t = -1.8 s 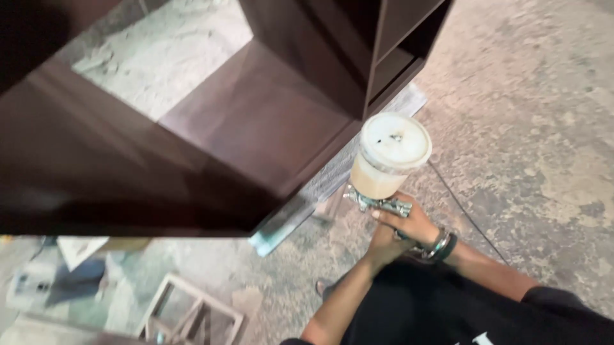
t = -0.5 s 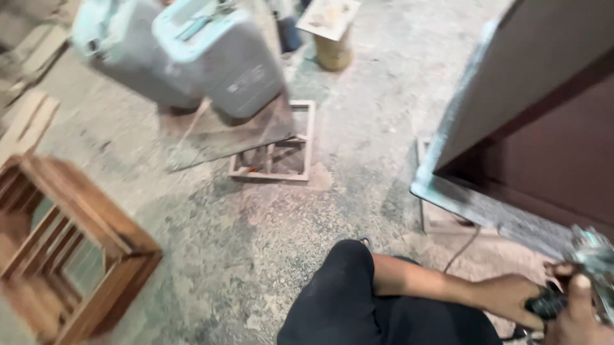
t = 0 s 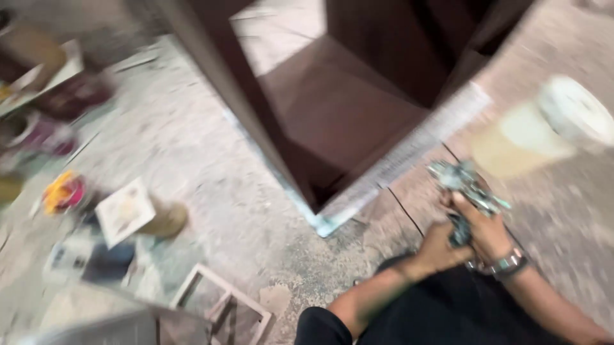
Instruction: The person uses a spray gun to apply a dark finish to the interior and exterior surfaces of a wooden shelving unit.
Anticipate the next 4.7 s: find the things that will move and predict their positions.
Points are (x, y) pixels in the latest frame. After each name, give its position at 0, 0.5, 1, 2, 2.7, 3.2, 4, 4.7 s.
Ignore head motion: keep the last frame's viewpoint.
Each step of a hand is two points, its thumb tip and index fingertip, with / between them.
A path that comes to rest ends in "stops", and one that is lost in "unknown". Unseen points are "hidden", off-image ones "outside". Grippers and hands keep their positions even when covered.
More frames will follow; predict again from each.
spray gun with paint cup: (477, 171) (472, 168) (468, 156) (457, 137) (494, 119) (450, 131) (470, 130) (453, 135)
dark air hose: (407, 213) (586, 236) (581, 184) (411, 302) (426, 279) (410, 287) (395, 284) (390, 283)
left hand: (476, 251)/(471, 242) (481, 229)/(478, 222) (506, 187)/(502, 167) (414, 332)/(409, 336) (388, 299)/(392, 301) (393, 306)/(397, 309) (372, 297)/(375, 300) (360, 292)/(365, 294)
right hand: (455, 195)/(454, 183) (451, 196)/(453, 187) (461, 186)/(456, 166) (461, 161)/(451, 152) (506, 73)/(503, 90) (455, 146)/(446, 141) (475, 151)/(465, 142) (462, 155)/(455, 148)

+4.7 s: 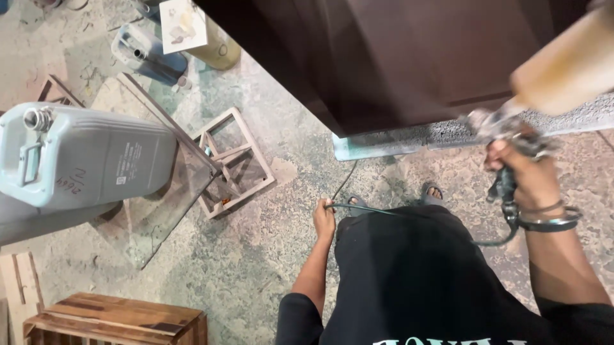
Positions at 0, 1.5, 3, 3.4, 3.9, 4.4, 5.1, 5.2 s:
spray gun with paint cup: (513, 113) (531, 115) (533, 132) outside (505, 77) (515, 42) (509, 16) (487, 45)
dark air hose: (357, 208) (353, 213) (361, 202) (356, 215) (357, 211) (369, 224) (350, 220) (349, 217)
left hand: (328, 199)/(331, 203) (326, 208)/(327, 205) (326, 199)/(329, 199) (317, 210)/(325, 211) (321, 216)/(327, 216) (330, 224)/(338, 223) (316, 214)/(323, 214) (311, 211)/(318, 211)
right hand: (501, 142)/(503, 129) (500, 146)/(498, 138) (505, 155)/(506, 147) (598, 93)/(575, 89) (484, 104)/(487, 96) (496, 74)/(494, 77) (507, 38)/(497, 56) (473, 68)/(474, 71)

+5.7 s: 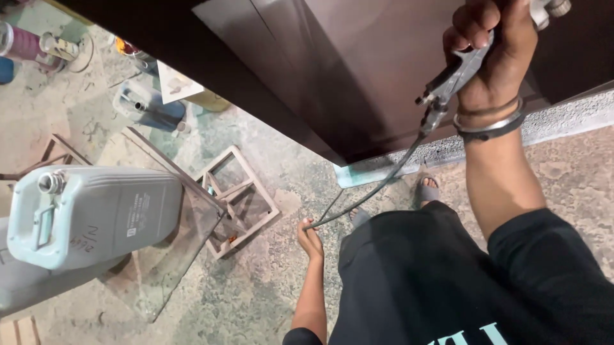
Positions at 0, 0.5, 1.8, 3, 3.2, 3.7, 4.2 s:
spray gun with paint cup: (470, 59) (440, 18) (434, 11) (419, 17) (416, 18) (408, 2) outside
dark air hose: (341, 213) (350, 220) (354, 212) (345, 184) (350, 196) (348, 191) (350, 201)
left hand: (304, 220)/(312, 221) (310, 223)/(319, 221) (315, 218)/(323, 216) (321, 216)/(327, 218) (318, 216)/(327, 215) (322, 222)/(327, 221) (320, 229)/(325, 226)
right hand: (511, 7)/(489, 34) (429, 41)/(427, 39) (423, 33)/(425, 35) unknown

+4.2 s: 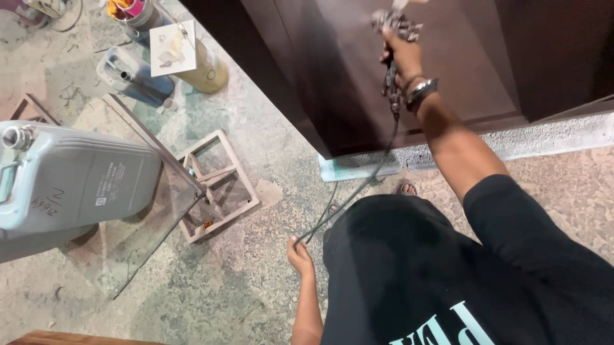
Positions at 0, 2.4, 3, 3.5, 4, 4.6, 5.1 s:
spray gun with paint cup: (397, 26) hidden (401, 1) (427, 40) (471, 49) (444, 106) (478, 88)
dark air hose: (328, 217) (326, 201) (334, 220) (306, 215) (317, 238) (339, 255) (337, 251)
left hand: (294, 240)/(300, 238) (319, 263)/(322, 252) (308, 266)/(317, 261) (293, 253)/(307, 249) (280, 248)/(293, 249) (307, 276)/(320, 270) (302, 268)/(316, 262)

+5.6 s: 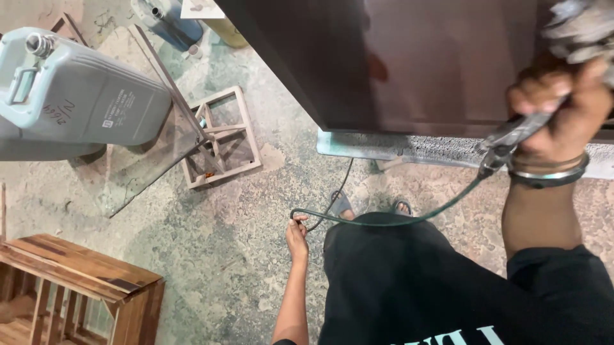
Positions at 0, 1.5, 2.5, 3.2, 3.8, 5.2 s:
spray gun with paint cup: (576, 43) (565, 74) (530, 82) (579, 258) (530, 279) (427, 138)
dark air hose: (326, 217) (331, 225) (323, 220) (323, 207) (356, 184) (421, 277)
left hand: (290, 220)/(306, 219) (294, 223)/(310, 222) (286, 229)/(303, 227) (293, 190)/(302, 197) (348, 197)/(350, 181) (428, 176)/(429, 167)
right hand: (583, 73)/(558, 96) (578, 108)/(547, 118) (527, 110)/(508, 116) (554, 282)/(561, 257) (491, 270)/(507, 266) (410, 320)/(413, 318)

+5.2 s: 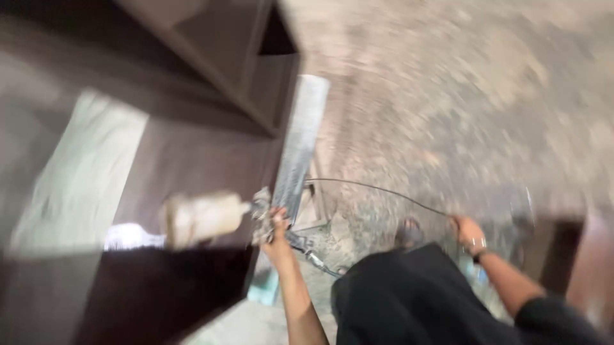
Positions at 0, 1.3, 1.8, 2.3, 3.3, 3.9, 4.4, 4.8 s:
spray gun with paint cup: (248, 211) (177, 203) (235, 203) (168, 203) (184, 193) (137, 186) (214, 194) (138, 178)
dark air hose: (408, 198) (394, 169) (409, 194) (383, 170) (391, 179) (375, 176) (398, 194) (370, 178)
left hand: (279, 214)/(276, 207) (213, 210)/(214, 197) (257, 200)/(263, 197) (199, 212)/(212, 205) (215, 191)/(224, 191) (177, 178)/(187, 177) (238, 191)/(240, 192) (175, 174)/(185, 173)
right hand: (450, 218)/(449, 212) (425, 188)/(416, 183) (447, 195)/(440, 190) (414, 192)/(406, 187) (422, 196)/(416, 192) (406, 196)/(397, 191) (433, 206)/(426, 201) (405, 198)/(396, 193)

